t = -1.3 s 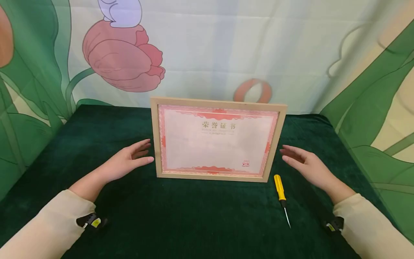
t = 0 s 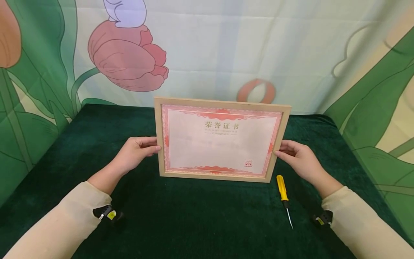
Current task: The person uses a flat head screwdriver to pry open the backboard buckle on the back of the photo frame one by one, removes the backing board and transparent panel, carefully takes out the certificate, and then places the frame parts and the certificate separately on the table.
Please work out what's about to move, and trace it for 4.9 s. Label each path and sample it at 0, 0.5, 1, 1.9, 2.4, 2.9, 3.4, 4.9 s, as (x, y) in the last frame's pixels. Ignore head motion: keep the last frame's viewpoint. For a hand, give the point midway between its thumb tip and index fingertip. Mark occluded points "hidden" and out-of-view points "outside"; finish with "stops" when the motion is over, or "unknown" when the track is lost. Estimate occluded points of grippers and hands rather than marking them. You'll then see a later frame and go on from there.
wooden photo frame with certificate: (220, 141) (223, 139) (224, 138) (225, 140) (225, 142) (225, 145) (225, 147) (226, 165)
left hand: (166, 142) (167, 140) (167, 140) (168, 141) (169, 142) (166, 144) (162, 145) (167, 155)
right hand: (269, 147) (272, 144) (273, 144) (274, 144) (274, 144) (275, 147) (276, 151) (277, 162)

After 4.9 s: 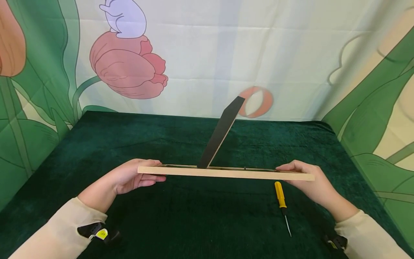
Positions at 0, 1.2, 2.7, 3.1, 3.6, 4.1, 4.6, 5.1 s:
wooden photo frame with certificate: (224, 172) (224, 174) (219, 178) (219, 179) (218, 179) stops
left hand: (165, 162) (167, 161) (168, 163) (168, 163) (168, 164) (170, 159) (169, 157) (173, 174)
right hand: (274, 170) (275, 160) (267, 165) (266, 166) (265, 166) (262, 168) (262, 163) (270, 169)

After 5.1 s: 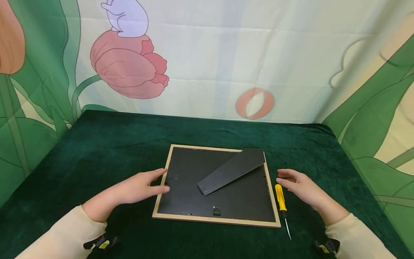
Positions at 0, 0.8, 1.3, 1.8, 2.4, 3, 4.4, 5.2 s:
yellow-handled screwdriver: (283, 209) (282, 209) (277, 187) (244, 177) (222, 190) (205, 182) (180, 177) (179, 175)
left hand: (173, 175) (172, 189) unknown
right hand: (271, 171) (271, 185) (273, 168) (250, 168) (228, 184) (205, 179) (181, 176) (170, 172)

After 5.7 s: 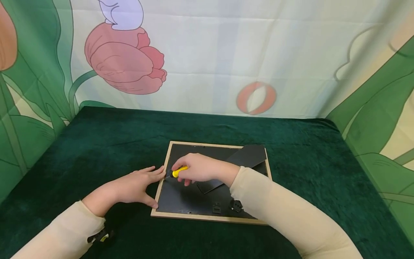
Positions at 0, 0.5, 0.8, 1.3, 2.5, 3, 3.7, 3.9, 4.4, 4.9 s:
yellow-handled screwdriver: (176, 173) (174, 177) (177, 177) (176, 170) (218, 162) (211, 159) (210, 157) (209, 157) (212, 152) (218, 145)
right hand: (178, 170) (176, 173) (179, 173) (173, 170) (218, 161) (213, 160) (212, 158) (211, 158) (214, 155) (219, 144)

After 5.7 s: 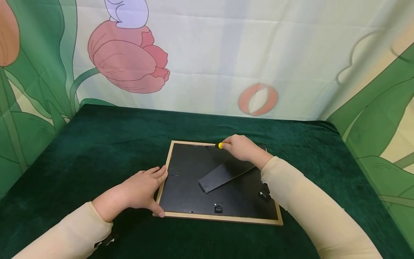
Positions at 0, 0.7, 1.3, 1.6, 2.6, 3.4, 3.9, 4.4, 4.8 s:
yellow-handled screwdriver: (220, 145) (222, 145) (223, 144) (223, 144) (228, 156) (205, 184) stops
right hand: (221, 144) (224, 145) (226, 144) (227, 142) (228, 149) (207, 166) (203, 165) (201, 167) (203, 171)

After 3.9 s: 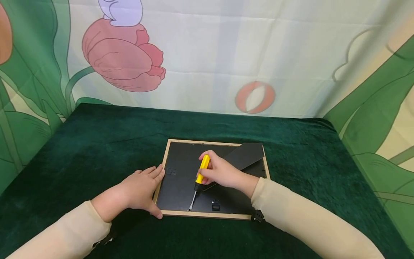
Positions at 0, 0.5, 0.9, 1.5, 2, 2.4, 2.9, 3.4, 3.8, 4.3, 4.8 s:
yellow-handled screwdriver: (199, 181) (197, 182) (199, 184) (199, 196) (198, 204) (208, 189) (236, 179) (262, 156) (260, 155) (252, 155) (247, 163)
right hand: (200, 164) (197, 166) (199, 170) (198, 187) (198, 196) (211, 176) (235, 162) (256, 145) (251, 148) (242, 152) (239, 161)

